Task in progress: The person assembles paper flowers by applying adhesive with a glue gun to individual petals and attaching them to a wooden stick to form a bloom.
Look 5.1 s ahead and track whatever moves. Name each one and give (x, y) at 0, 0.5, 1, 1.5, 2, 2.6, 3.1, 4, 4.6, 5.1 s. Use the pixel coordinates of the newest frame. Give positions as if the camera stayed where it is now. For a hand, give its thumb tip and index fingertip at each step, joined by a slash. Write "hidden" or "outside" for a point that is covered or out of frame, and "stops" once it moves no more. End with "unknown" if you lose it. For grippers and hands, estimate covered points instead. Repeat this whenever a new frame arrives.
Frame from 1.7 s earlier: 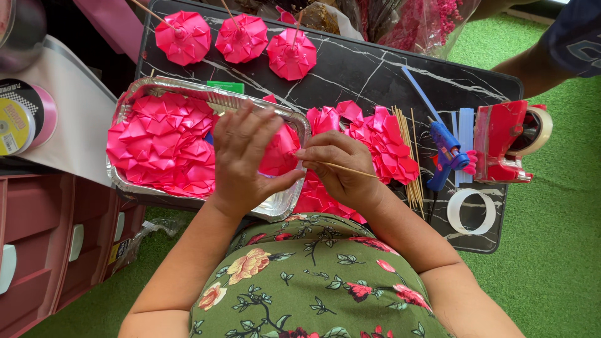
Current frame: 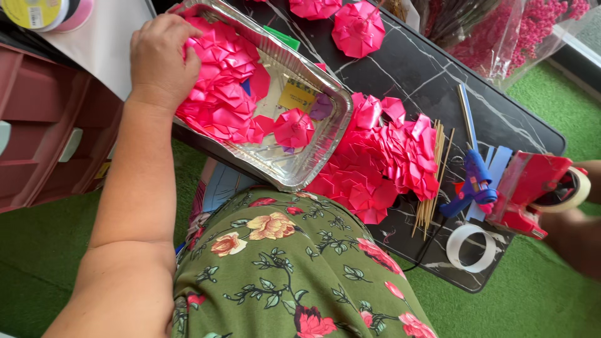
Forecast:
blue glue gun: (477, 178) (477, 178) (477, 178) (475, 184) (481, 189) (425, 180) (426, 168) (428, 163) (476, 184) (480, 189)
pink petal: hidden hidden hidden (215, 35) (346, 75) (364, 108) (365, 113) (371, 139) (205, 5) (212, 73)
left hand: (188, 48)/(201, 34) (204, 21)/(225, 11) (185, 42)/(196, 29) (187, 45)/(204, 32) (335, 91)/(350, 58) (348, 127)/(374, 97) (353, 134)/(380, 96) (356, 154)/(384, 116) (210, 21)/outside (230, 68)/(227, 62)

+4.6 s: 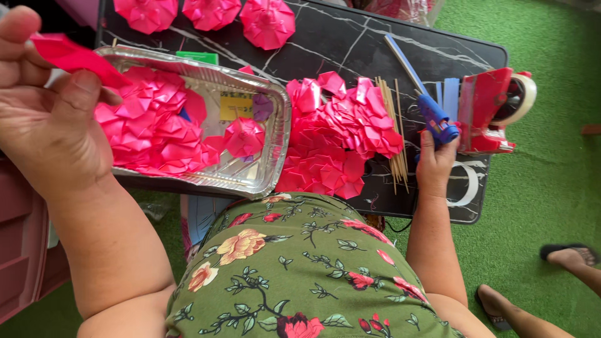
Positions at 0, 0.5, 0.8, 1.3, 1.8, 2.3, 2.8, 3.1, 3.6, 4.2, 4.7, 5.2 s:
pink flower on wooden stick: (244, 137) (244, 137) (246, 140) (255, 141) (259, 138) (258, 135) (256, 132) (255, 135) (254, 118) (248, 129) (229, 144) (209, 148)
pink petal: (80, 59) (126, 117) (130, 136) (238, 150) (251, 150) (253, 147) hidden hidden hidden hidden hidden hidden
left hand: (92, 72)/(29, 25) (143, 106)/(136, 101) (164, 122)/(159, 118) (234, 154)/(238, 152) (240, 155)/(251, 158) (242, 155)/(252, 152) (266, 149)/(249, 117) (254, 128)/(250, 121) (271, 141)/(251, 118) (254, 119)/(249, 121) (246, 116)/(246, 123) (144, 113)/(127, 101)
right hand: (429, 132)/(446, 120) (254, 136)/(253, 105) (253, 123)/(249, 118) (285, 128)/(278, 123) (286, 124)/(282, 120) (287, 125)/(282, 120) (294, 138)/(286, 129) (296, 151)/(287, 144) (299, 120)/(291, 113) (290, 137)/(281, 128) (276, 152)/(264, 146) (238, 137)/(234, 132)

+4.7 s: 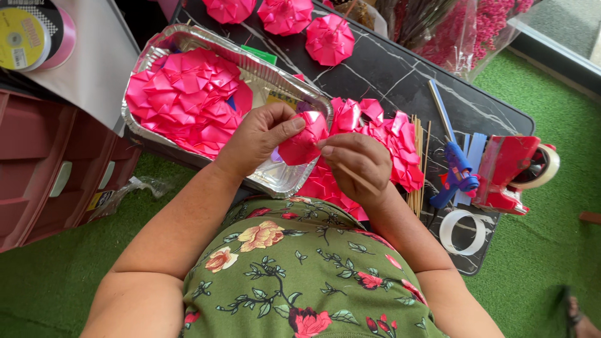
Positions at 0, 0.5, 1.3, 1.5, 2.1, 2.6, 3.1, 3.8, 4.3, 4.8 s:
pink flower on wooden stick: (303, 138) (272, 138) (306, 134) stops
blue glue gun: (459, 171) (459, 171) (461, 171) (457, 171) (420, 189) (401, 182) (404, 179) (425, 164) (459, 173) (456, 175)
pink petal: hidden hidden (219, 43) (295, 70) (358, 116) (354, 122) (355, 121) (357, 136) (279, 57) (200, 71)
left hand: (301, 120)/(298, 126) (200, 93)/(190, 77) (216, 55)/(189, 16) (284, 83)/(283, 48) (343, 127)/(368, 102) (341, 135)/(369, 110) (342, 136)/(368, 111) (347, 145)/(373, 120) (271, 64)/(276, 38) (200, 74)/(195, 48)
right hand: (329, 158)/(320, 149) (282, 137)/(281, 131) (446, 186)/(475, 185) (441, 179)/(463, 175) (416, 211)/(417, 191) (402, 202)/(389, 190) (405, 197)/(395, 187) (419, 183)/(410, 175) (447, 185)/(450, 177) (453, 188)/(468, 177)

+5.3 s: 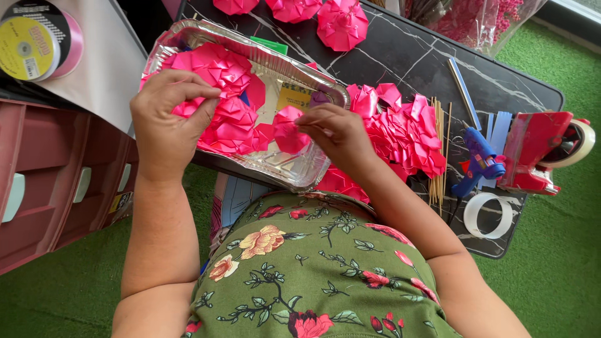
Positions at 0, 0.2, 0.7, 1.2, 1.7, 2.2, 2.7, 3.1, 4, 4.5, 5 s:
pink flower on wooden stick: (291, 130) (313, 130) (346, 129) (344, 128) (339, 125) (327, 130) (326, 116) (318, 117) (290, 141) stops
pink petal: (193, 105) (245, 114) (327, 139) (327, 138) hidden hidden hidden hidden hidden hidden hidden
pink petal: hidden hidden hidden hidden hidden hidden hidden hidden hidden (161, 35) (312, 57)
left hand: (220, 94)/(220, 90) (261, 111)/(264, 113) (320, 146)/(326, 154) (318, 149)/(322, 153) (328, 149)/(325, 122) (311, 132)/(301, 111) (316, 136)/(303, 112) (311, 142)/(298, 119) (211, 88)/(203, 67) (167, 46)/(154, 34) (306, 73)/(311, 44)
right hand: (300, 127)/(299, 124) (335, 127)/(332, 119) (357, 128)/(354, 123) (357, 128)/(356, 122) (356, 132)/(351, 127) (350, 152)/(341, 149) (353, 134)/(346, 127) (344, 138)/(335, 133) (294, 149)/(290, 129) (475, 185)/(502, 184) (461, 162)/(475, 167)

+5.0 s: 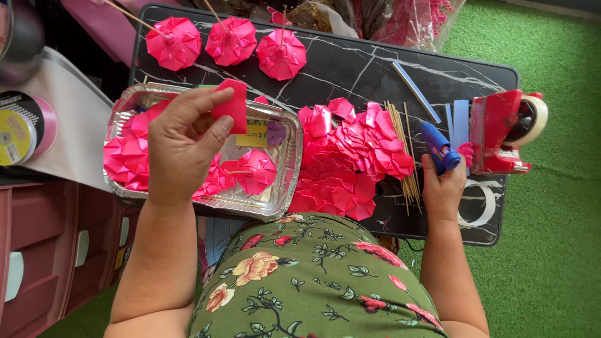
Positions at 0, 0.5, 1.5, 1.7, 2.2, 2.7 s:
blue glue gun: (439, 147) (357, 174) (372, 163) (377, 163) (442, 143) (428, 152)
pink petal: (230, 105) (295, 130) (293, 143) (298, 149) (211, 114) (136, 136)
left hand: (229, 120)/(226, 94) (289, 141)/(302, 116) (285, 152)/(303, 130) (292, 159)/(309, 137) (204, 127)/(196, 99) (151, 130)/(145, 119)
right hand: (427, 158)/(442, 159) (359, 190)/(352, 176) (367, 178)/(364, 171) (372, 178)/(369, 173) (431, 156)/(435, 149) (350, 162)/(365, 144)

